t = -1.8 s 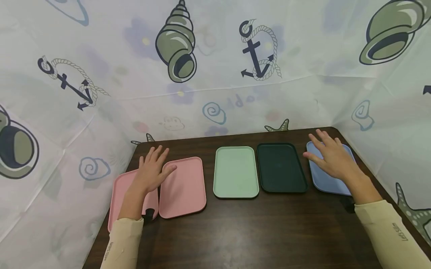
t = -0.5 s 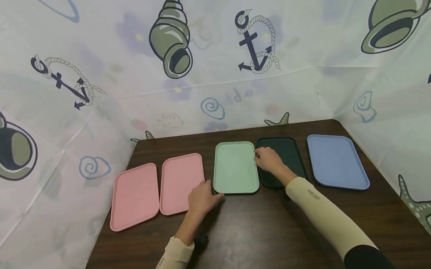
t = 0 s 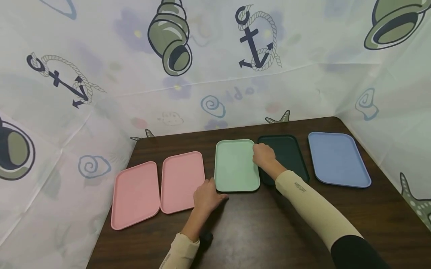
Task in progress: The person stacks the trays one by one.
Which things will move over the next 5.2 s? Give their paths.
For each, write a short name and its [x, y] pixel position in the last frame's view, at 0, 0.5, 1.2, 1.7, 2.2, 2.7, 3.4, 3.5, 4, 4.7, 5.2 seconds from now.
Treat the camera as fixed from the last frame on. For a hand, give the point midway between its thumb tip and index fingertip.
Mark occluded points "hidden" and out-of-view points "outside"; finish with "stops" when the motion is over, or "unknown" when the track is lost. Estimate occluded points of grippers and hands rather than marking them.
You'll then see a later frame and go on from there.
light green tray: [237, 165] [237, 165] [235, 163] [232, 159] [232, 159] [231, 158] stops
left hand: [216, 191] [216, 188] [215, 188] [213, 184] [212, 182] [212, 182] [211, 183] [212, 183] [245, 196] [263, 183] [260, 182]
right hand: [250, 154] [248, 155] [247, 154] [246, 151] [244, 152] [244, 152] [250, 153] [254, 154] [291, 150] [296, 152] [298, 151]

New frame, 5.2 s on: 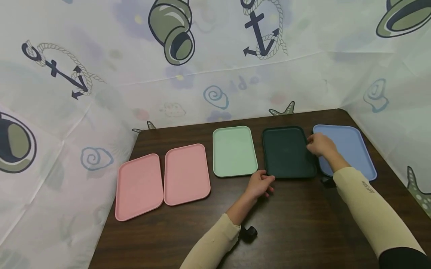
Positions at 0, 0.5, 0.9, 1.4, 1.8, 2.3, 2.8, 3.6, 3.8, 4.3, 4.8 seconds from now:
dark green tray: [288, 152] [285, 153] [264, 156] [241, 159] [238, 156] [237, 154] [236, 154] [235, 152] [235, 150] stops
left hand: [265, 173] [257, 171] [237, 178] [216, 183] [212, 179] [212, 174] [210, 173] [210, 171] [211, 170] [211, 168] [182, 179]
right hand: [303, 142] [300, 145] [279, 148] [255, 149] [251, 147] [250, 145] [248, 144] [248, 142] [247, 141] [247, 140] [240, 139]

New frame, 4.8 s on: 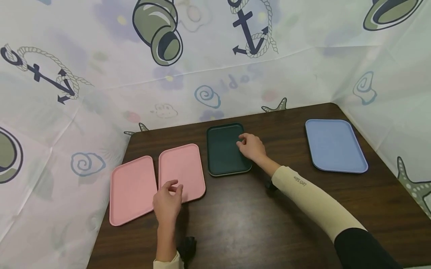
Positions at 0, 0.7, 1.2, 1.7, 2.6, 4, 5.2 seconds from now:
pink tray: [181, 173] [181, 173] [182, 174] [182, 178] [185, 176] [231, 171] [229, 155]
left hand: [174, 182] [154, 205] [157, 203] [158, 207] [163, 203] [205, 195] [204, 173]
right hand: [232, 140] [196, 182] [197, 182] [199, 183] [204, 180] [251, 182] [247, 165]

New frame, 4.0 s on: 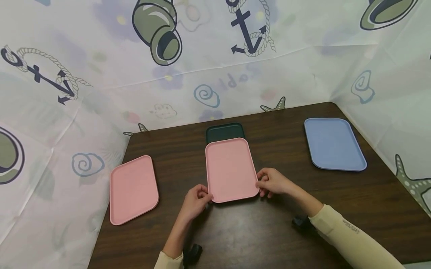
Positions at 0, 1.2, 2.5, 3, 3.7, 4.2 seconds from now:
pink tray: [231, 170] [229, 154] [227, 147] stops
left hand: [205, 194] [204, 173] [203, 164] [203, 164] [203, 167] [208, 175]
right hand: [251, 181] [247, 164] [244, 156] stops

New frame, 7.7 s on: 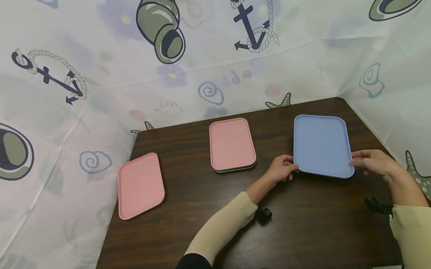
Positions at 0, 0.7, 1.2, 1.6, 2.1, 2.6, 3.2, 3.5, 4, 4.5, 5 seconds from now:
blue tray: [323, 146] [289, 149] [256, 165] [239, 174] [234, 173] [234, 165] [232, 157] [232, 154] [232, 148] [232, 145] [232, 142]
left hand: [291, 162] [259, 174] [227, 192] [213, 203] [209, 200] [209, 190] [207, 179] [207, 175] [207, 169] [207, 165] [207, 162]

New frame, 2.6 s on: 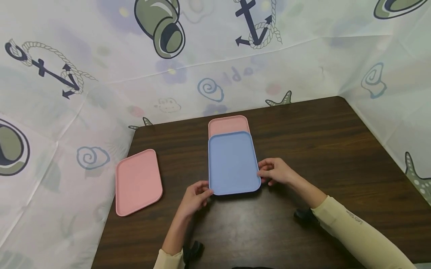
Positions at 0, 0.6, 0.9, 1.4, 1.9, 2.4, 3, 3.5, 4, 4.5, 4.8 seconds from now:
blue tray: [234, 163] [231, 155] [232, 152] [231, 146] [231, 143] stops
left hand: [207, 188] [206, 177] [206, 173] [206, 167] [206, 163] [206, 160] [206, 159] [205, 159] [205, 159] [201, 169] [185, 180]
right hand: [252, 170] [249, 162] [249, 158] [248, 152] [247, 148] [247, 146] [247, 145] [246, 146] [246, 146] [246, 143] [235, 144]

